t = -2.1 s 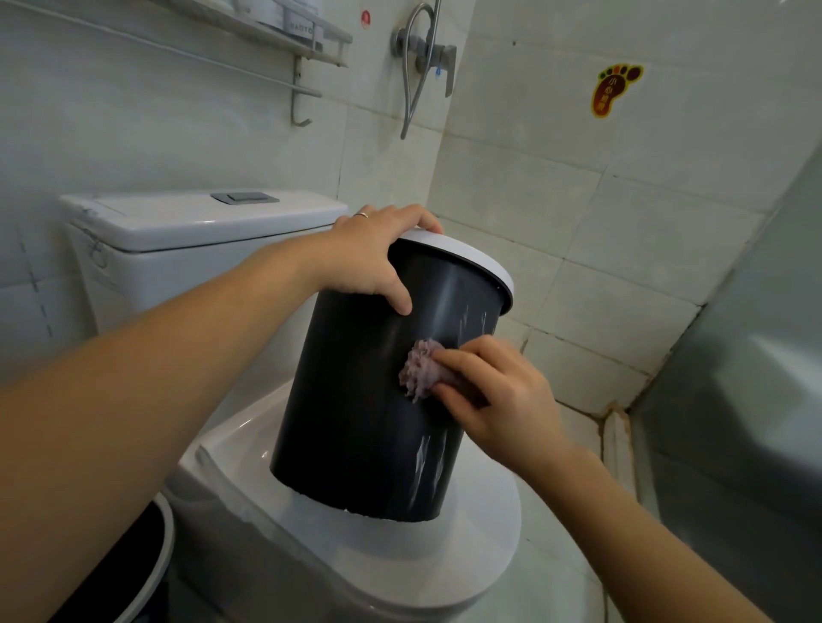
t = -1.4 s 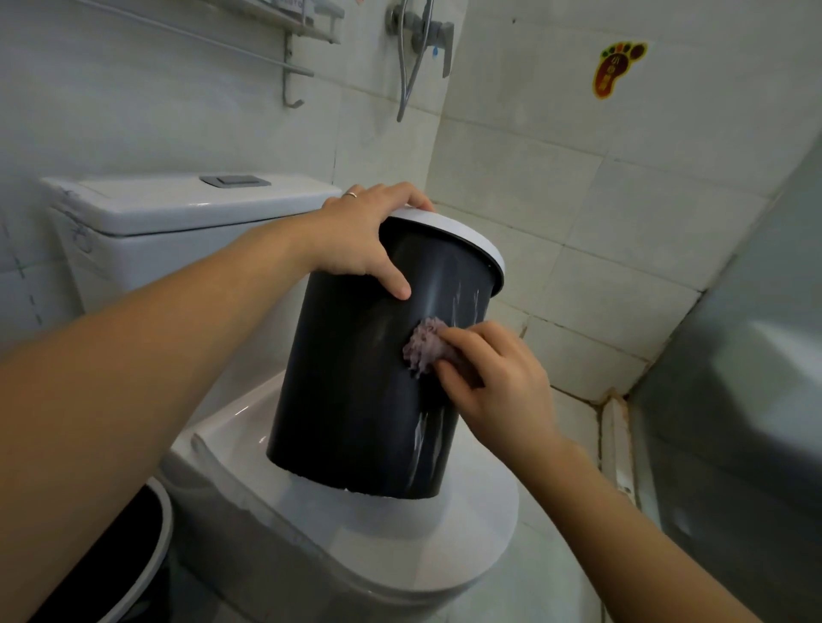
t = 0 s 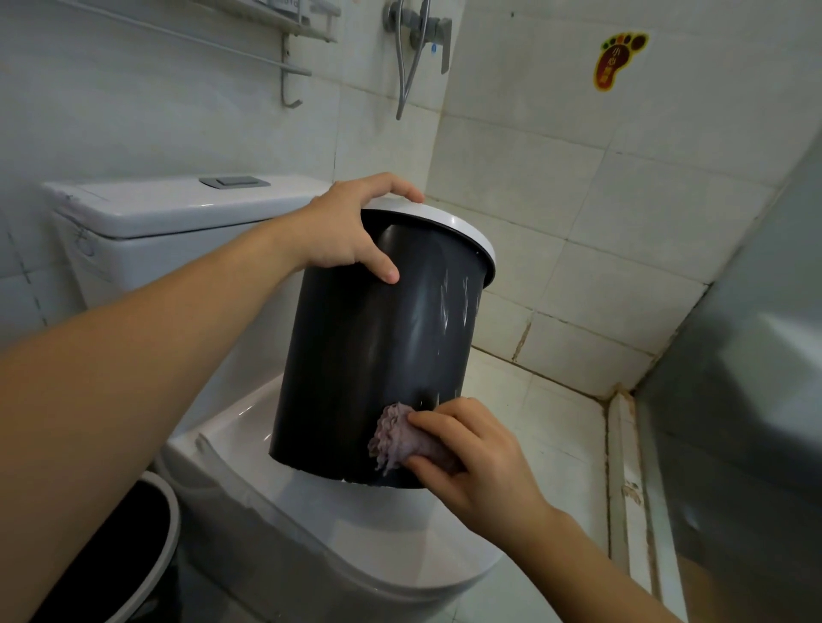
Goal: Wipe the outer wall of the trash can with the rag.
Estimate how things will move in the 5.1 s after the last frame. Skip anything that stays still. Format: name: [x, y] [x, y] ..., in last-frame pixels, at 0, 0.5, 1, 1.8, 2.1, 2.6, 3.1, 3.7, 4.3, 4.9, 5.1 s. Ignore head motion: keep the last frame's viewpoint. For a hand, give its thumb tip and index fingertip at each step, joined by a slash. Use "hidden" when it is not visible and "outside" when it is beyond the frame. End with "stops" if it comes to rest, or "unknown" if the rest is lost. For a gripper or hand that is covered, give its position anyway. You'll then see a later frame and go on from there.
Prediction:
black trash can with white rim: [379, 344] [380, 346] [388, 344] [384, 352] [384, 354] [384, 360] [384, 362] [383, 365] [380, 359] stops
bunched mauve rag: [398, 439] [397, 438] [389, 465] [407, 379] [402, 415] [418, 344] [445, 261] [451, 276] [428, 319] [411, 376] [408, 376]
left hand: [397, 281]/[424, 201] [421, 290]/[443, 199] [412, 291]/[443, 205] [409, 295]/[436, 208] [411, 296]/[439, 208] [408, 290]/[444, 207] [407, 290]/[450, 211] [407, 294]/[451, 215] [397, 290]/[436, 210] [413, 284]/[427, 208] [424, 287]/[447, 207]
right hand: [409, 449]/[413, 414] [413, 453]/[413, 415] [406, 474]/[397, 445] [425, 390]/[428, 364] [424, 418]/[418, 393] [437, 353]/[440, 328] [459, 273]/[465, 250] [465, 291]/[467, 269] [441, 333]/[446, 312] [428, 388]/[432, 364] [425, 388]/[433, 359]

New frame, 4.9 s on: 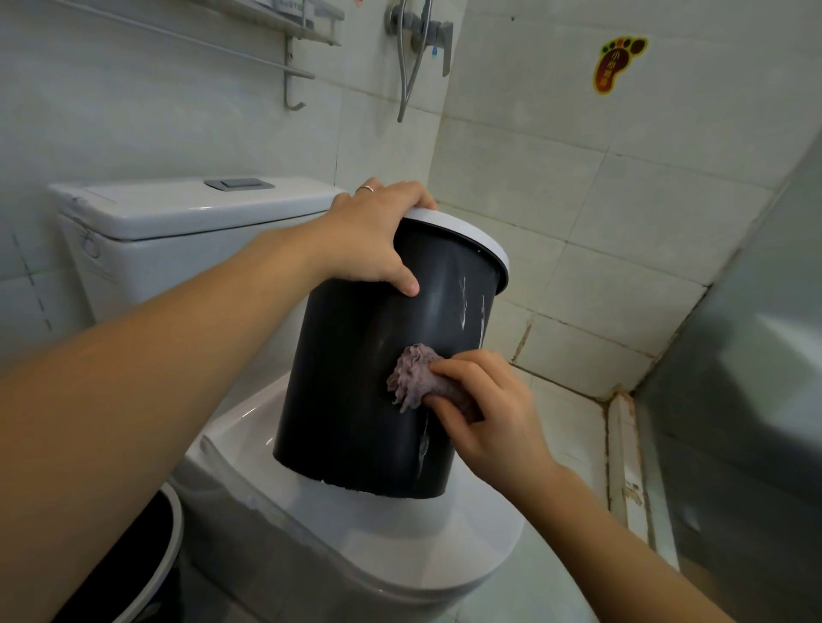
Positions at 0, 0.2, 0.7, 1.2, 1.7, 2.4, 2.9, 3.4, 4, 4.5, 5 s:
bunched mauve rag: [417, 378] [415, 378] [417, 369] [423, 342] [418, 381] [410, 421] [412, 421] [450, 308] [456, 267] [527, 290] [485, 296]
left hand: [420, 286]/[434, 210] [431, 289]/[453, 210] [424, 281]/[444, 208] [421, 284]/[444, 213] [419, 285]/[442, 213] [414, 284]/[438, 214] [415, 286]/[442, 217] [425, 287]/[453, 216] stops
right hand: [434, 389]/[438, 365] [432, 389]/[440, 361] [433, 380]/[438, 352] [436, 354]/[444, 328] [433, 393]/[439, 368] [425, 433]/[432, 410] [426, 435]/[430, 414] [457, 326]/[466, 303] [461, 281]/[468, 262] [516, 291]/[531, 285] [468, 307]/[488, 286]

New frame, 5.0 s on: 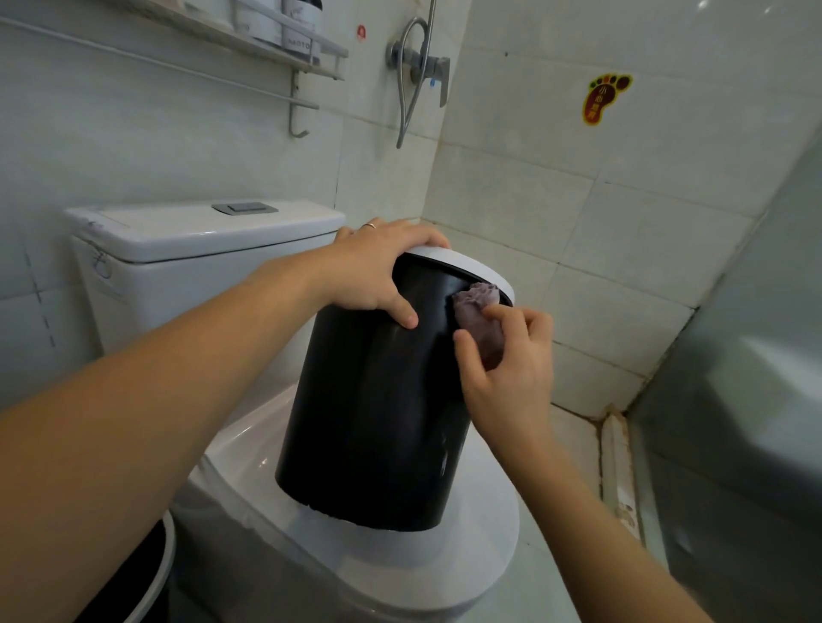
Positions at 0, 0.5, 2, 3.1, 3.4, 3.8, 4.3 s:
bunched mauve rag: [478, 320] [475, 324] [461, 305] [460, 299] [456, 296] [455, 297] [447, 315]
right hand: [462, 330]/[481, 311] [464, 331]/[480, 306] [470, 336]/[466, 301] [474, 329]/[471, 289] [457, 319]/[464, 280] [456, 312]/[459, 279] [447, 336]/[449, 306]

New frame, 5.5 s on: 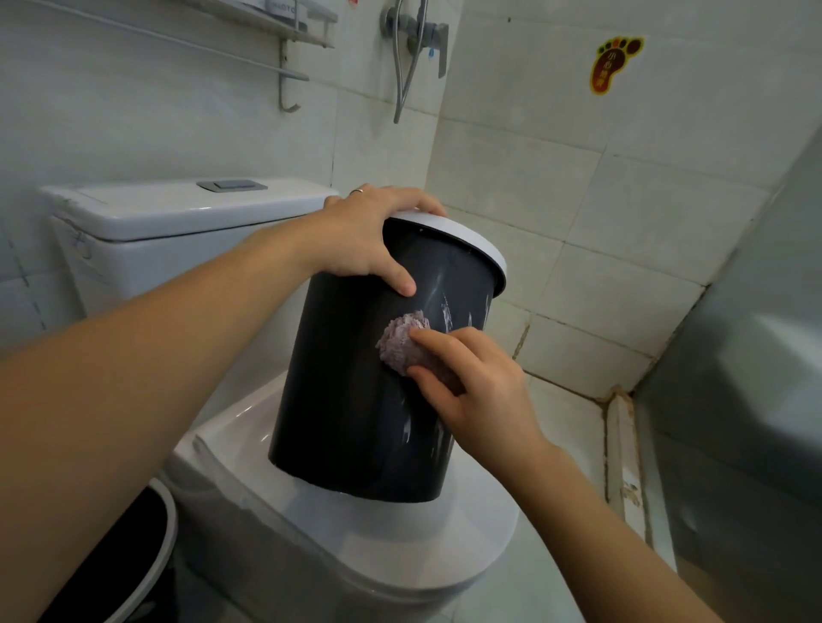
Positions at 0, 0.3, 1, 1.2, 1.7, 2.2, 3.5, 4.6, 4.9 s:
bunched mauve rag: [406, 344] [395, 381] [414, 356] [397, 394] [408, 388] [415, 397] [400, 436] [414, 335] [424, 272]
left hand: [415, 289]/[445, 212] [418, 290]/[447, 214] [417, 288]/[444, 212] [415, 287]/[439, 213] [412, 286]/[436, 212] [405, 285]/[429, 211] [416, 298]/[436, 218] [394, 281]/[438, 221] [395, 286]/[445, 228]
right hand: [418, 366]/[420, 329] [409, 403]/[403, 369] [429, 377]/[420, 350] [415, 415]/[404, 391] [424, 412]/[416, 386] [429, 420]/[421, 396] [418, 455]/[410, 426] [432, 358]/[426, 326] [428, 290]/[432, 257]

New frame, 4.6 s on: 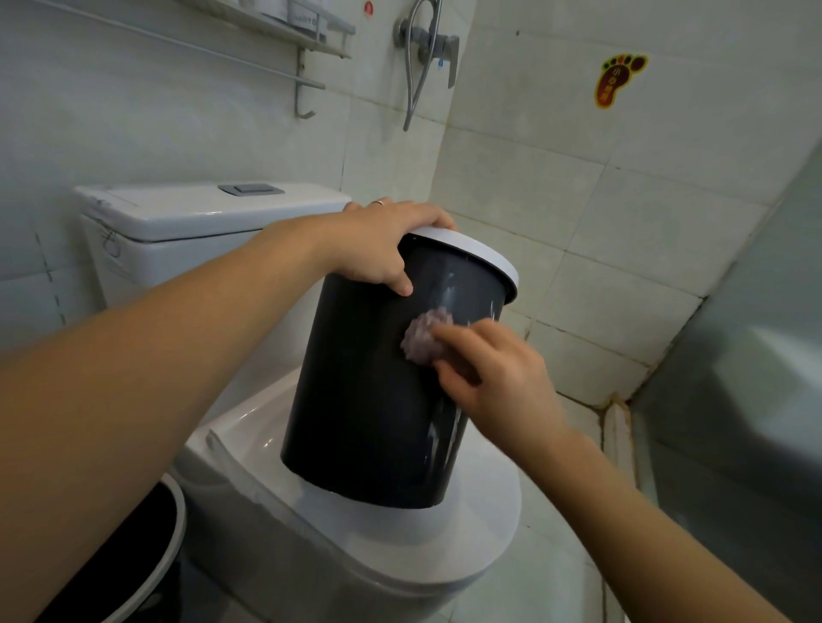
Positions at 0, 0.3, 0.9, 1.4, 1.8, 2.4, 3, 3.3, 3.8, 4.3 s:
bunched mauve rag: [429, 338] [441, 279] [440, 322] [460, 294] [458, 287] [432, 331] [419, 371] [420, 375] [422, 387] [423, 388]
left hand: [411, 287]/[454, 231] [412, 291]/[460, 238] [402, 287]/[448, 232] [430, 302]/[453, 230] [419, 304]/[444, 229] [416, 304]/[455, 225] [417, 306]/[456, 225] [413, 303]/[450, 222] stops
right hand: [445, 361]/[441, 330] [443, 296]/[449, 265] [446, 348]/[449, 314] [460, 320]/[467, 282] [460, 310]/[465, 274] [445, 355]/[440, 324] [437, 388]/[429, 360] [434, 398]/[428, 365] [438, 409]/[429, 380] [439, 413]/[429, 383]

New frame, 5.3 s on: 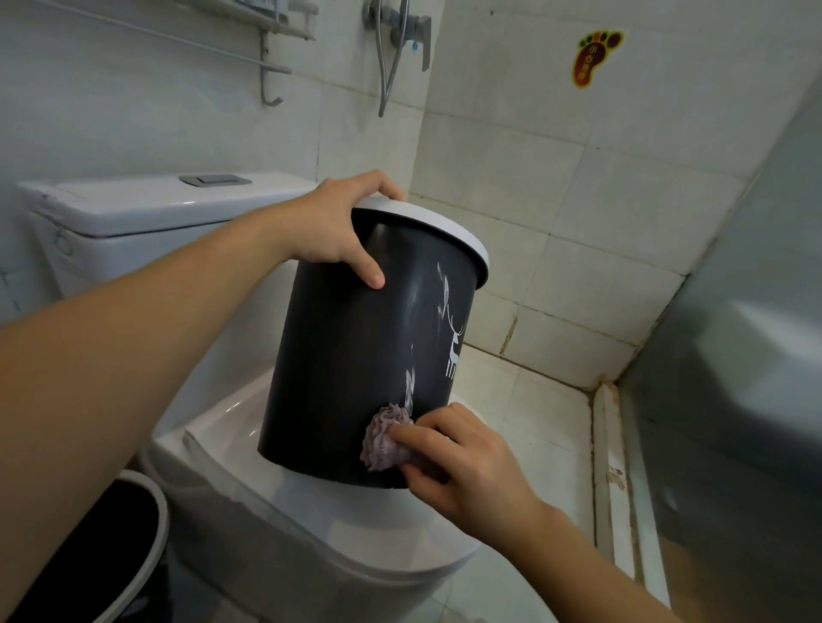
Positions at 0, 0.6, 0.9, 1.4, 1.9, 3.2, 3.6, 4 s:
black trash can with white rim: [369, 343] [366, 345] [373, 343] [370, 345] [374, 351] [371, 361] stops
bunched mauve rag: [387, 438] [381, 436] [382, 443] [398, 377] [416, 311] [428, 261] [417, 288] [436, 269]
left hand: [385, 286]/[405, 207] [398, 285]/[429, 204] [399, 287]/[430, 206] [392, 285]/[419, 205] [400, 285]/[429, 205] [395, 254]/[442, 211] [390, 252]/[434, 206] [393, 259]/[436, 207]
right hand: [407, 453]/[396, 427] [399, 451]/[387, 424] [404, 454]/[388, 434] [419, 397]/[407, 370] [429, 337]/[424, 304] [442, 277]/[439, 252] [433, 314]/[425, 282] [452, 291]/[446, 262]

